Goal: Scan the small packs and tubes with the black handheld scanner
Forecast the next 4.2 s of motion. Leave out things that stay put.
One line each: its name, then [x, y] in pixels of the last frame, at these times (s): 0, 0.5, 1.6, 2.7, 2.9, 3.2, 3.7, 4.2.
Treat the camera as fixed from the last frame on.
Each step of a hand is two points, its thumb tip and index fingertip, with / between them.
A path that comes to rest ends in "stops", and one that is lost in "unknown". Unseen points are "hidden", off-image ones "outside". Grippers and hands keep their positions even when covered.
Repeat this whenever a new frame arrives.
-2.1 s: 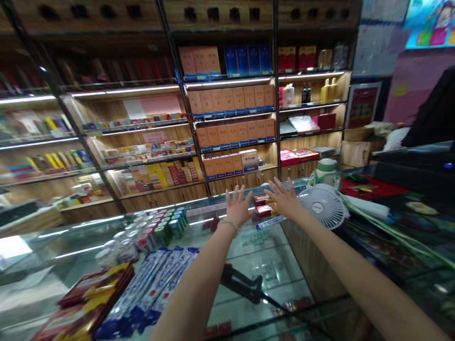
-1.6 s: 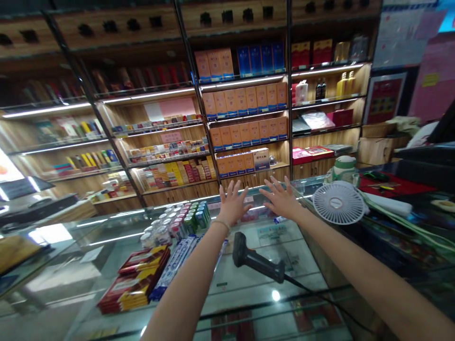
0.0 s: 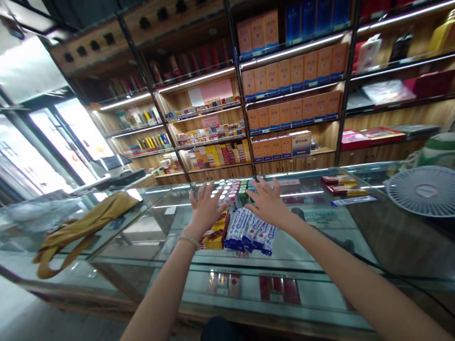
red and yellow chocolate pack: [219, 220] [219, 220] [213, 220] [239, 197] [254, 192] [277, 185] [299, 178] [300, 180]
left hand: [227, 203]/[224, 191] [207, 218]/[205, 203] [203, 229]/[203, 214] [230, 206]/[224, 194] [244, 202]/[237, 188] [266, 195]/[259, 182] [286, 188]/[281, 173] [289, 188]/[283, 175]
right hand: [245, 204]/[246, 192] [229, 218]/[233, 204] [219, 225]/[227, 212] [253, 204]/[253, 188] [268, 199]/[267, 182] [291, 194]/[290, 177] [313, 187]/[314, 171] [314, 189]/[315, 172]

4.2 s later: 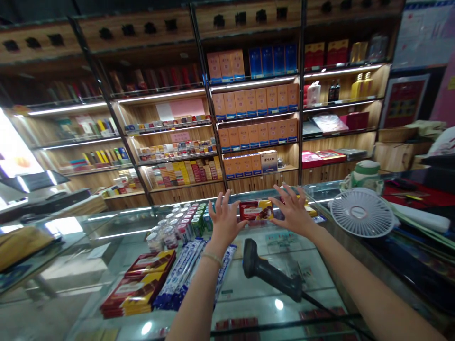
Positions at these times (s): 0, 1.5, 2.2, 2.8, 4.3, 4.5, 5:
red and yellow chocolate pack: [255, 210] [268, 224] [262, 215] [259, 217] [250, 216] stops
black handheld barcode scanner: [270, 272] [270, 272] [270, 272] [270, 272] [270, 272] [270, 272] [261, 266]
left hand: [246, 219]/[239, 204] [270, 236]/[268, 212] [263, 231]/[251, 202] [260, 232]/[255, 207] [249, 228]/[243, 207] stops
right hand: [270, 219]/[270, 201] [265, 230]/[261, 208] [268, 225]/[268, 206] [265, 226]/[264, 209] [257, 260]/[259, 229] [256, 279]/[261, 244] [261, 272]/[263, 262]

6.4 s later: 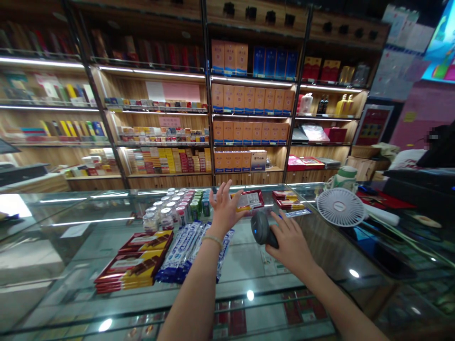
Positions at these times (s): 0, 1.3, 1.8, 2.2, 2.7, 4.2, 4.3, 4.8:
red and yellow chocolate pack: [249, 201] [249, 203] [249, 204] [251, 203] [254, 200] [261, 199] stops
black handheld barcode scanner: [265, 232] [272, 247] stops
left hand: [246, 210]/[242, 193] [247, 214]/[243, 195] [248, 216]/[244, 195] [249, 216]/[245, 195] [255, 208]/[249, 191] [253, 199]/[252, 201] [252, 199]/[251, 201] [254, 211]/[248, 187]
right hand: [270, 242]/[269, 232] [265, 213]/[265, 195] [261, 213]/[259, 193] [263, 212]/[261, 195] [265, 208]/[267, 191] [267, 208]/[271, 191] [268, 208]/[271, 191] [272, 207]/[274, 191]

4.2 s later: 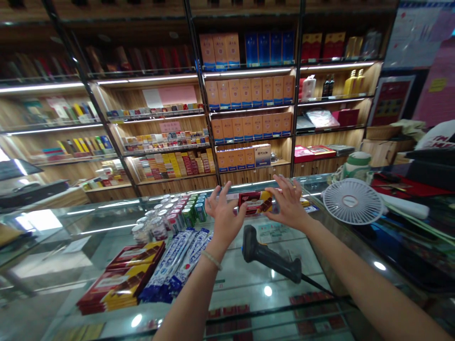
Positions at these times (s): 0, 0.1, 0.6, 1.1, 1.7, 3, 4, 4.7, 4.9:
red and yellow chocolate pack: [255, 202] [255, 202] [259, 201] [258, 201] [274, 184] [290, 187] [288, 193] stops
left hand: [244, 203]/[244, 205] [243, 203]/[244, 204] [248, 215]/[239, 190] [243, 215]/[244, 195] [260, 196]/[259, 181] [283, 203]/[280, 195] [282, 204]/[281, 184] [273, 190]/[271, 173] [265, 190]/[263, 171]
right hand: [263, 211]/[266, 191] [263, 211]/[266, 191] [268, 209]/[270, 191] [269, 208]/[268, 191] [284, 190]/[289, 178] [302, 195]/[303, 192] [298, 194]/[299, 181] [289, 193]/[289, 176] [283, 194]/[282, 177]

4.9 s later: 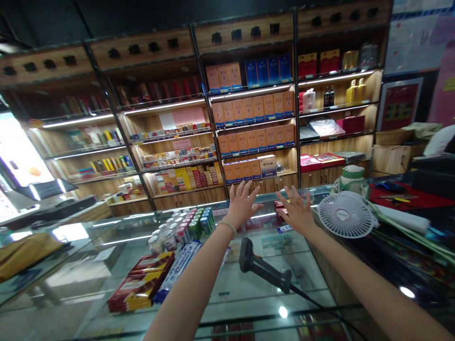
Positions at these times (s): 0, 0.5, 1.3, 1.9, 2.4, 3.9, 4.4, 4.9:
red and yellow chocolate pack: [152, 262] [152, 262] [152, 262] [152, 262] [152, 262] [147, 278] [177, 243] [217, 223]
left hand: [261, 206]/[259, 188] [239, 214]/[237, 198] [174, 240]/[175, 222] [132, 272]/[135, 254] [125, 309]/[134, 273] [120, 303]/[123, 272] [162, 259]/[154, 241] [205, 237]/[198, 219]
right hand: [279, 209]/[278, 193] [263, 212]/[264, 196] [210, 236]/[213, 218] [158, 280]/[168, 256] [144, 303]/[162, 270] [151, 293]/[159, 263] [188, 251]/[189, 231] [228, 230]/[227, 212]

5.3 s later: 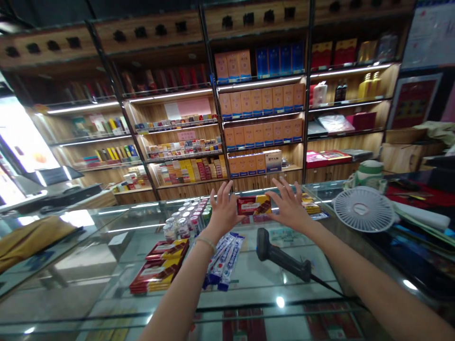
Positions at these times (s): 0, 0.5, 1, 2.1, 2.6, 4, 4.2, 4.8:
red and yellow chocolate pack: [254, 205] [260, 198] [264, 202] [271, 207] [268, 205] [259, 203] stops
black handheld barcode scanner: [281, 258] [281, 258] [281, 258] [281, 258] [281, 258] [281, 258] [281, 258] [269, 249]
left hand: [245, 214]/[239, 199] [251, 206]/[246, 192] [257, 212]/[257, 189] [272, 218]/[271, 197] [270, 217]/[260, 197] [256, 215]/[253, 198] stops
right hand: [268, 211]/[268, 195] [273, 204]/[272, 189] [272, 208]/[273, 193] [267, 219]/[268, 197] [275, 211]/[275, 196] [270, 214]/[270, 194] [267, 238]/[271, 214] [264, 260]/[274, 244]

